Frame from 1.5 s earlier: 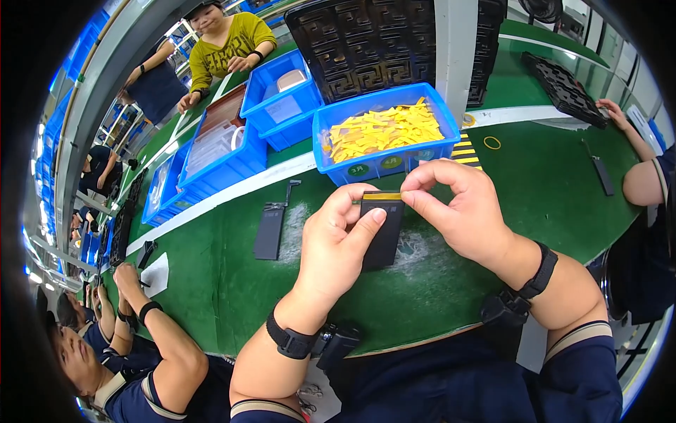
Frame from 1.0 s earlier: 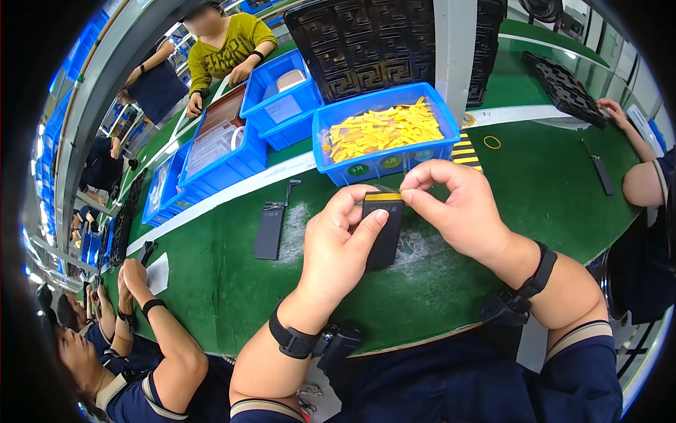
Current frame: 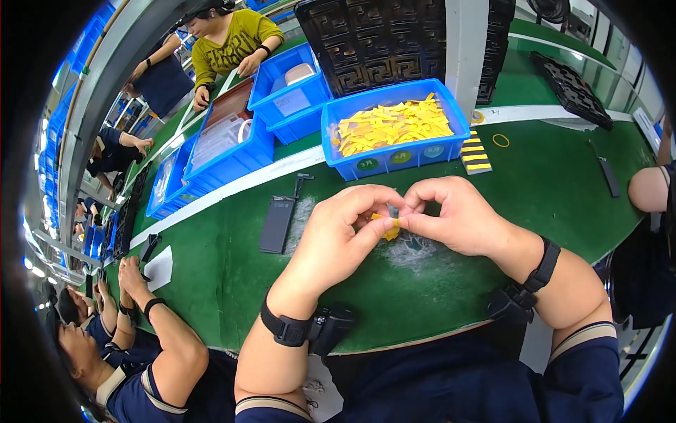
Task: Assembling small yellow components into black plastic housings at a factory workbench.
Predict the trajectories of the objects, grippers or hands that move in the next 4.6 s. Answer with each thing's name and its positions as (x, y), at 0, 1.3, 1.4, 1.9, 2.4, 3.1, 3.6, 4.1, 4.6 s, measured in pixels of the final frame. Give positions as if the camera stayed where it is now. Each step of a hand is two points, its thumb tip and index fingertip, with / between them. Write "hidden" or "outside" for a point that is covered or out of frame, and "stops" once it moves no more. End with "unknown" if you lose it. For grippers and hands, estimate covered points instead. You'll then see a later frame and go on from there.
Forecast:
black battery with flex cable: (609, 178) (609, 178) (604, 169) (598, 169) (425, 238) (417, 276) (424, 280) (424, 276) (425, 273)
black plastic tray: (571, 90) (571, 90) (571, 90) (571, 90) (571, 90) (571, 87) (571, 91) (572, 171) (564, 222)
left hand: (392, 224)/(395, 199) (368, 212)/(365, 208) (379, 210)/(378, 206) (386, 224)/(387, 219) (410, 242)/(410, 209) (410, 280)/(412, 262) (416, 307)/(421, 260) (422, 297)/(422, 255) (419, 291)/(419, 250)
right hand: (404, 219)/(406, 218) (575, 157)/(574, 151) (599, 172)/(603, 160) (596, 179)/(605, 167) (436, 245)/(410, 231) (564, 111)/(565, 106) (563, 113)/(574, 108) (542, 229)/(563, 202) (592, 271)/(601, 251)

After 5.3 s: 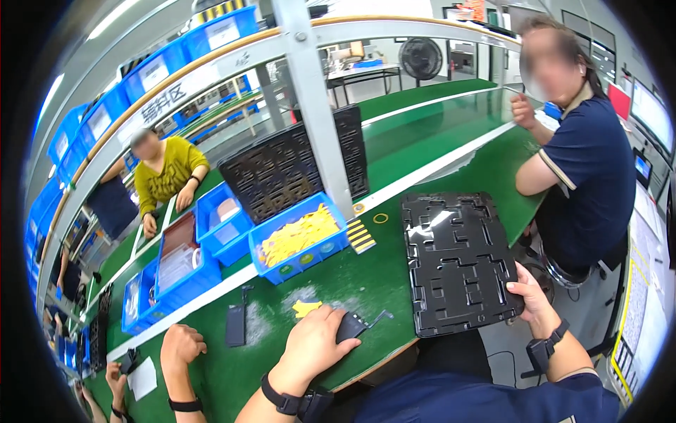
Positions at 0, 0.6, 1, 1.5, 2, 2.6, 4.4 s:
black battery with flex cable: (349, 328) hidden hidden hidden (332, 336) (332, 336) hidden
black plastic tray: (459, 262) (398, 267) (319, 258) (236, 268) (194, 272) (191, 269) (176, 251)
left hand: (356, 342)/(341, 314) (307, 310)/(320, 299) (240, 312)/(243, 279) (237, 243)/(251, 235) (156, 321)/(155, 308) (159, 310)/(169, 295) (153, 313)/(158, 302)
right hand: (507, 285)/(502, 257) (473, 296)/(460, 249) (423, 221)/(413, 182) (489, 145)/(502, 146) (422, 312)/(422, 310) (443, 171)/(446, 153) (418, 291)/(419, 293)

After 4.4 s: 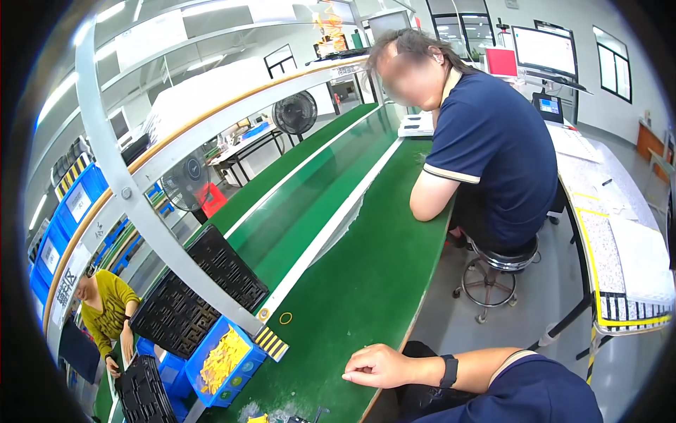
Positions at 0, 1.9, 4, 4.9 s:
black plastic tray: (143, 393) hidden outside outside
yellow and black striped tape sheet: (271, 344) (271, 344) (277, 339) (223, 392)
left hand: outside outside (155, 411)/(173, 407) (241, 411)/(227, 399)
right hand: (347, 376)/(351, 376) (351, 379)/(353, 377) (284, 339)/(296, 324) (236, 394)/(247, 393)

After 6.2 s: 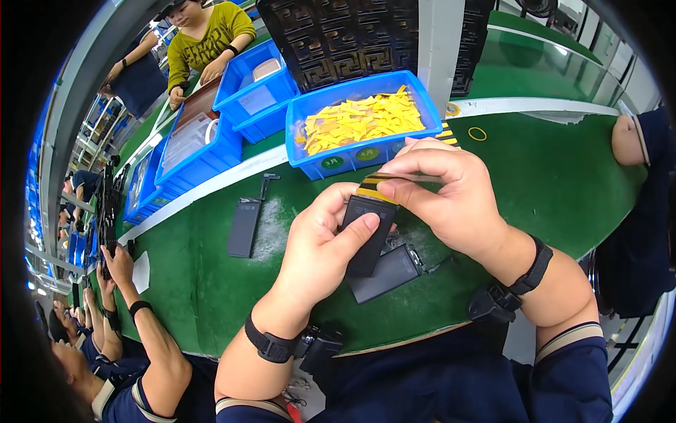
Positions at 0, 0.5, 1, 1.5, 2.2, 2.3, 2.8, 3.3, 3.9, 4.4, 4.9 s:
black battery with flex cable: (367, 235) (367, 233) (360, 226) (358, 228) (355, 226) (350, 219) (358, 223) (252, 223) (240, 228) stops
black battery with flex cable: (387, 274) (387, 274) (387, 274) (387, 274) (387, 274) (387, 274) (387, 274) (387, 274) (387, 274) (387, 274) (404, 266)
yellow and black striped tape sheet: (389, 184) (384, 188) (374, 226) (428, 196) (409, 220) (396, 165) (402, 181) (406, 171) (390, 192) (409, 158) (394, 181)
left hand: (377, 216)/(378, 194) (372, 213)/(379, 190) (354, 208)/(360, 190) (362, 204)/(360, 191) (360, 205)/(353, 170) (353, 195)/(351, 175) (364, 206)/(355, 186) (244, 186)/(236, 183) (347, 210)/(348, 189) (353, 209)/(351, 196) (406, 282)/(399, 248)
right hand: (386, 190)/(382, 169) (383, 193)/(383, 179) (391, 199)/(394, 192) (403, 187)/(397, 176) (393, 190)/(390, 185) (399, 174)/(402, 160) (387, 192)/(392, 179) (384, 191)/(382, 172) (374, 226)/(368, 208) (391, 164)/(385, 146) (391, 191)/(387, 176)

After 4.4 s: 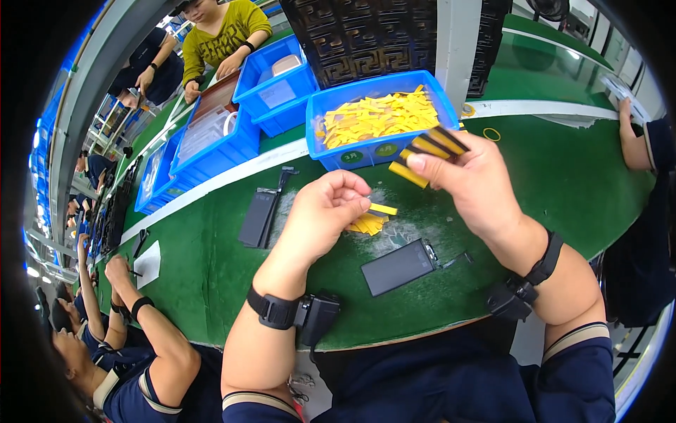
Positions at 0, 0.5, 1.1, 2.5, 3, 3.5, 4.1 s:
black battery with flex cable: (398, 268) (419, 260) (386, 221) (376, 219) (373, 216) (380, 209) (370, 214)
yellow and black striped tape sheet: (428, 154) (413, 176) (421, 170) (392, 207) (410, 202) (414, 210) (417, 160)
left hand: (371, 203)/(369, 191) (420, 277)/(415, 243) (389, 207)/(390, 182) (375, 200)/(375, 176) (377, 194)/(376, 175) (386, 215)/(381, 170) (370, 196)/(365, 167)
right hand: (411, 159)/(405, 142) (410, 185)/(407, 170) (403, 182)/(406, 168) (413, 186)/(413, 173) (410, 204)/(406, 192) (411, 199)/(409, 195) (416, 175)/(416, 160)

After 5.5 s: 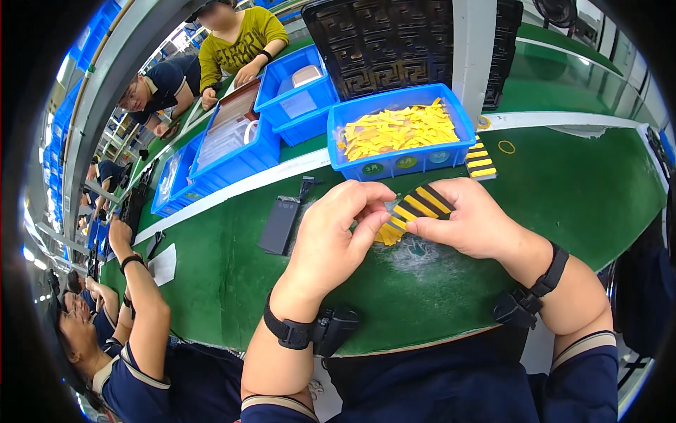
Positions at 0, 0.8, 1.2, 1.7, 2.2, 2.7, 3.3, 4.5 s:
yellow and black striped tape sheet: (420, 206) (438, 176) (474, 119) (482, 141) (481, 149) hidden hidden hidden
bunch of yellow backing strips: (388, 235) (388, 235) (390, 234) (390, 237) (385, 199) hidden hidden hidden
left hand: (381, 215)/(388, 194) (378, 231)/(384, 214) (379, 234)/(389, 214) (376, 239)/(375, 226) (370, 206)/(369, 197) (361, 144)/(355, 116) (297, 215)/(262, 191) (292, 223)/(266, 200)
right hand: (413, 223)/(411, 216) (425, 185)/(424, 180) (469, 122)/(465, 115) (482, 147)/(486, 139) (459, 138)/(457, 129) (472, 170)/(467, 173) (474, 170)/(481, 165) (465, 125)/(462, 109)

